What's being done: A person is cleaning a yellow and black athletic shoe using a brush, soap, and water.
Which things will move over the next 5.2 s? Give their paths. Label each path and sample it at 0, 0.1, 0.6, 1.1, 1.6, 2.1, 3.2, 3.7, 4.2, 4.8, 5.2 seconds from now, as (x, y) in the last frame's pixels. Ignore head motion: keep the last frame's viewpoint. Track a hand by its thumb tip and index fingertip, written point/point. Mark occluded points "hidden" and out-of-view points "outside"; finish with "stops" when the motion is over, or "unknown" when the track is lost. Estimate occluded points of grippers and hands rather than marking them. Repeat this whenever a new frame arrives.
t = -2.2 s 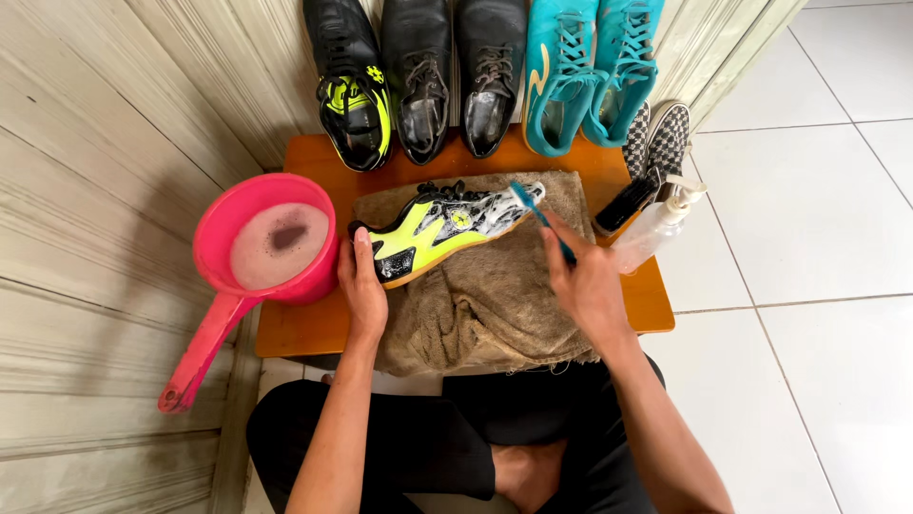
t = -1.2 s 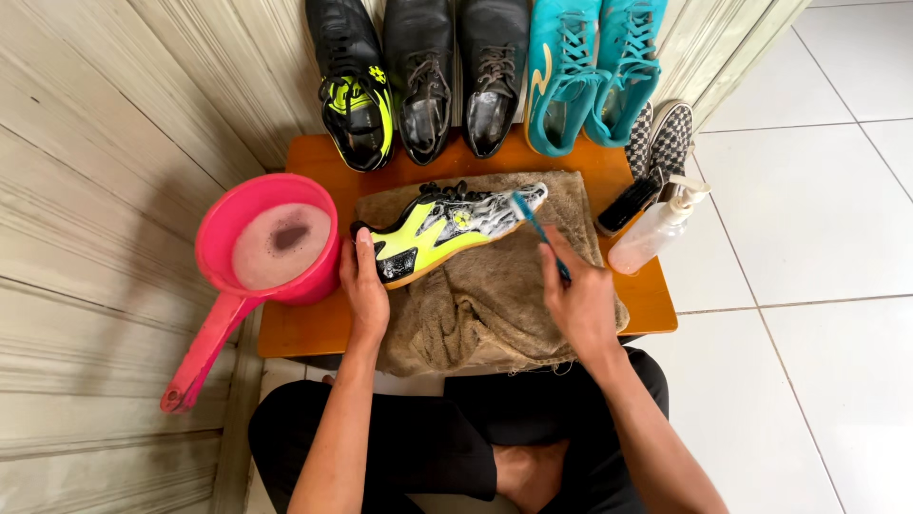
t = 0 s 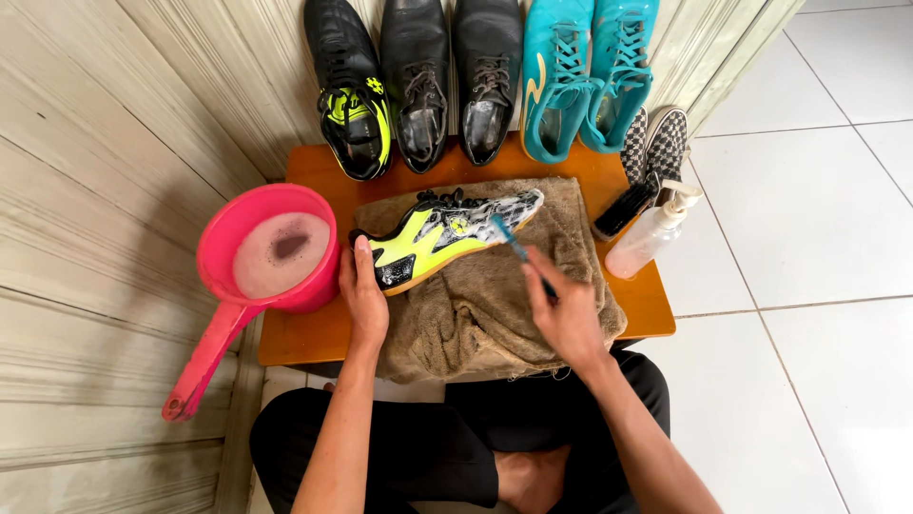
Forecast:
soapy yellow and black athletic shoe: (444, 236) (444, 234) (444, 236) (454, 249) (456, 255) (452, 252) (450, 239) stops
blue toothbrush: (524, 256) (533, 248) (524, 257) (543, 243) (556, 243) (570, 249) (519, 262) (526, 254) (508, 253) (474, 267) (477, 242)
left hand: (369, 237)/(373, 231) (368, 238)/(373, 232) (369, 238)/(370, 231) (380, 249)/(390, 241) (381, 253)/(396, 243) (373, 249)/(378, 238) (369, 245)/(371, 236) (369, 242)/(369, 233) stops
right hand: (523, 270)/(515, 254) (535, 263)/(527, 247) (527, 274)/(519, 257) (544, 254)/(532, 240) (559, 253)/(548, 241) (572, 261)/(557, 246) (520, 281)/(516, 262) (529, 275)/(526, 257) (511, 274)/(506, 251) (486, 286)/(480, 265) (484, 265)/(477, 245)

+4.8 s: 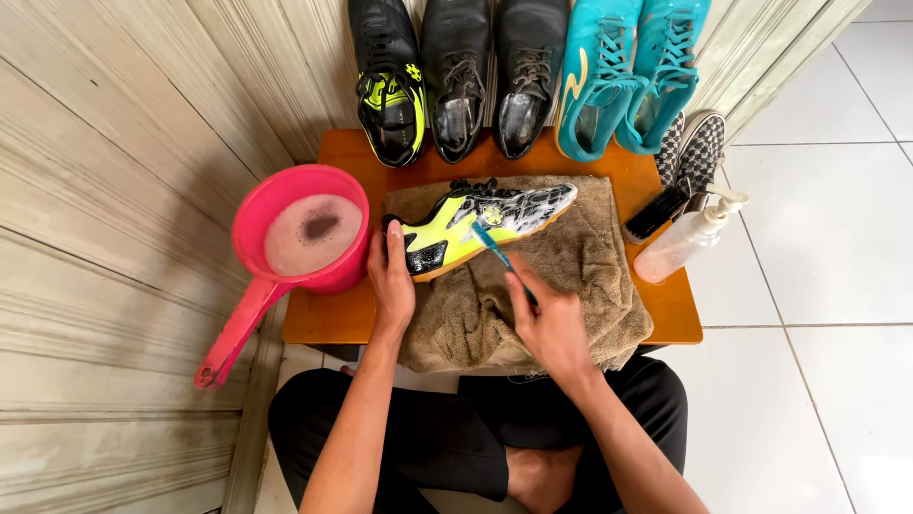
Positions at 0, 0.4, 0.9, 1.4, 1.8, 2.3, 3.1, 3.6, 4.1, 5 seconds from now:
blue toothbrush: (504, 260) (509, 235) (513, 229) (523, 231) (525, 240) (544, 245) (516, 260) (569, 250) (591, 231) (568, 247)
left hand: (400, 223)/(395, 218) (400, 222)/(395, 214) (399, 226)/(397, 218) (402, 228)/(405, 220) (402, 228)/(406, 221) (400, 227)/(404, 221) (399, 226)/(404, 223) (401, 227)/(404, 221) (398, 229)/(402, 223) (409, 229)/(423, 223)
right hand: (515, 279)/(509, 258) (515, 258)/(509, 238) (519, 246)/(508, 230) (528, 245)/(514, 230) (537, 255)/(523, 241) (547, 261)/(540, 245) (524, 282)/(515, 261) (571, 270)/(567, 252) (594, 252)/(590, 233) (577, 265)/(572, 249)

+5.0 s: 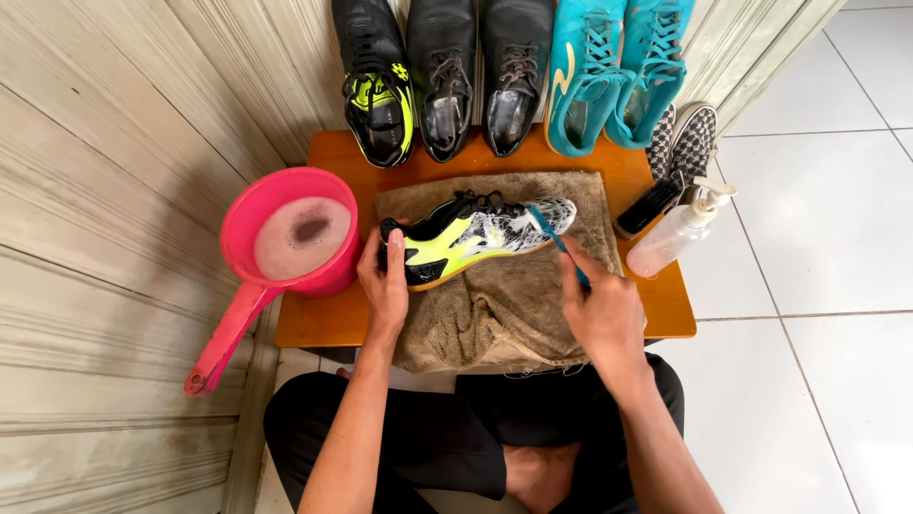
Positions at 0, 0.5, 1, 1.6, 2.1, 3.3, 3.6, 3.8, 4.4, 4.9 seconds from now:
blue toothbrush: (558, 243) (541, 238) (516, 248) (492, 244) (478, 252) (445, 271) (442, 270) (434, 265) (469, 249) (490, 258)
left hand: (398, 230)/(412, 224) (398, 226)/(410, 228) (394, 226)/(406, 234) (394, 225)/(403, 232) (396, 224)/(408, 235) (383, 229)/(403, 240) (381, 231)/(402, 241) (381, 232)/(403, 239) (383, 232)/(403, 237) (399, 225)/(404, 226)
right hand: (567, 261)/(561, 245) (548, 254)/(542, 239) (519, 264)/(507, 243) (497, 265)/(487, 242) (485, 273)/(474, 249) (459, 295)/(445, 266) (455, 292)/(446, 263) (443, 282)/(439, 257) (481, 273)/(477, 245) (498, 277)/(483, 253)

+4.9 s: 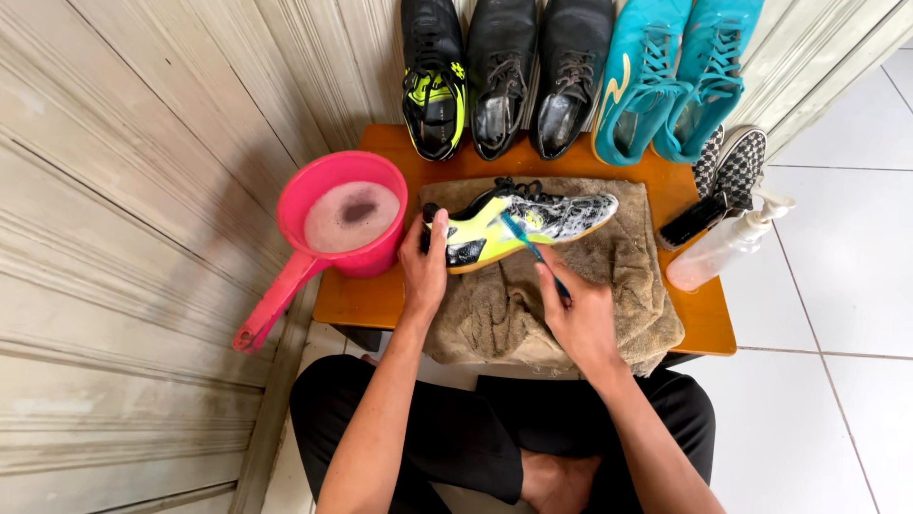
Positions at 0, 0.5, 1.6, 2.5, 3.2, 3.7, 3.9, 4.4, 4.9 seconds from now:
blue toothbrush: (535, 253) (536, 266) (574, 249) (470, 281) (479, 277) (466, 252) (462, 254) (493, 265) (520, 262)
left hand: (446, 215)/(449, 218) (439, 208)/(450, 227) (433, 213)/(444, 221) (435, 213)/(442, 220) (423, 218)/(441, 231) (425, 217)/(443, 234) (425, 220)/(442, 235) (425, 217)/(441, 235) (425, 220)/(438, 222)
right hand: (541, 273)/(528, 247) (545, 289)/(533, 265) (577, 268)/(568, 252) (476, 302)/(469, 279) (488, 300)/(484, 274) (473, 272)/(470, 249) (466, 276)/(464, 256) (500, 287)/(493, 263) (525, 283)/(515, 262)

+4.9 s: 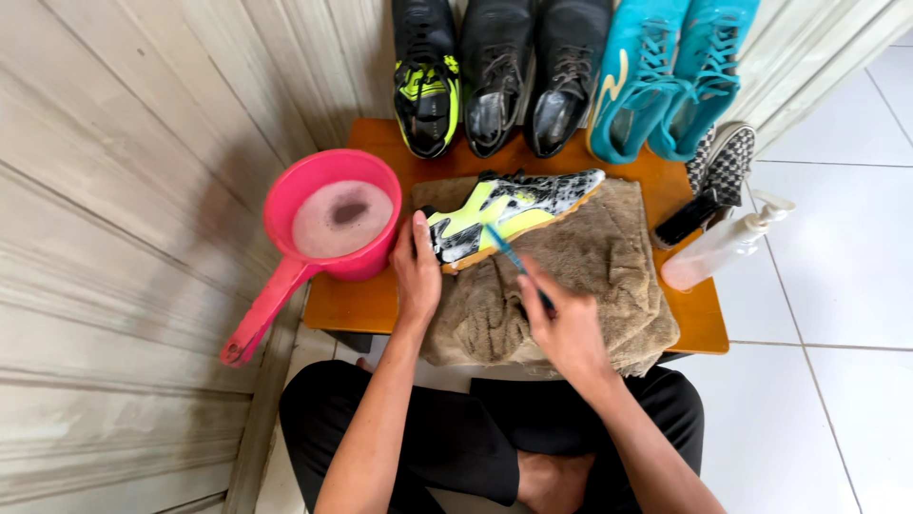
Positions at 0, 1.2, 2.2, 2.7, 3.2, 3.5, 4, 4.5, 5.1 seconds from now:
soapy yellow and black athletic shoe: (506, 213) (516, 226) (523, 243) (556, 246) (547, 235) (543, 226) (540, 221) (568, 236) (530, 220)
blue toothbrush: (518, 264) (621, 231) (624, 276) (669, 290) (601, 295) (604, 291) (612, 291) (654, 280) (551, 263)
left hand: (419, 221)/(431, 222) (436, 228)/(443, 231) (545, 234)/(527, 230) (532, 238)/(551, 233) (496, 228)/(536, 213) (582, 286)/(513, 238) (574, 298)/(494, 225) (540, 336)/(500, 219) (484, 278)/(435, 216)
right hand: (523, 286)/(513, 265) (622, 247)/(614, 230) (626, 296)/(625, 291) (675, 316)/(673, 308) (605, 316)/(605, 313) (612, 307)/(601, 302) (621, 311)/(611, 303) (660, 310)/(650, 299) (558, 280)/(553, 273)

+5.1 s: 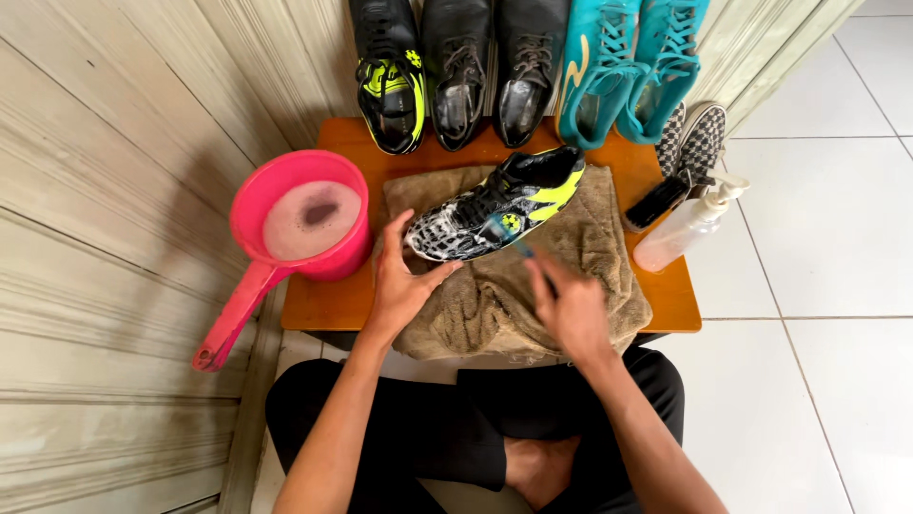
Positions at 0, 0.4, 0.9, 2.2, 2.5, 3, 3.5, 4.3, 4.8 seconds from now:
blue toothbrush: (521, 250) (505, 260) (344, 189) (496, 207) (517, 251) (510, 255) (469, 244) (489, 257) (504, 252)
left hand: (457, 268)/(406, 209) (456, 265)/(411, 210) (398, 240)/(406, 215) (418, 239)/(418, 210) (415, 239)/(419, 214) (414, 239)/(417, 211) (408, 245)/(421, 209) (407, 251)/(419, 210) (407, 252)/(420, 211)
right hand: (528, 266)/(523, 260) (508, 275)/(499, 265) (358, 190)/(349, 191) (506, 221)/(495, 213) (526, 269)/(521, 255) (520, 276)/(514, 258) (477, 260)/(474, 244) (497, 273)/(489, 257) (512, 270)/(506, 250)

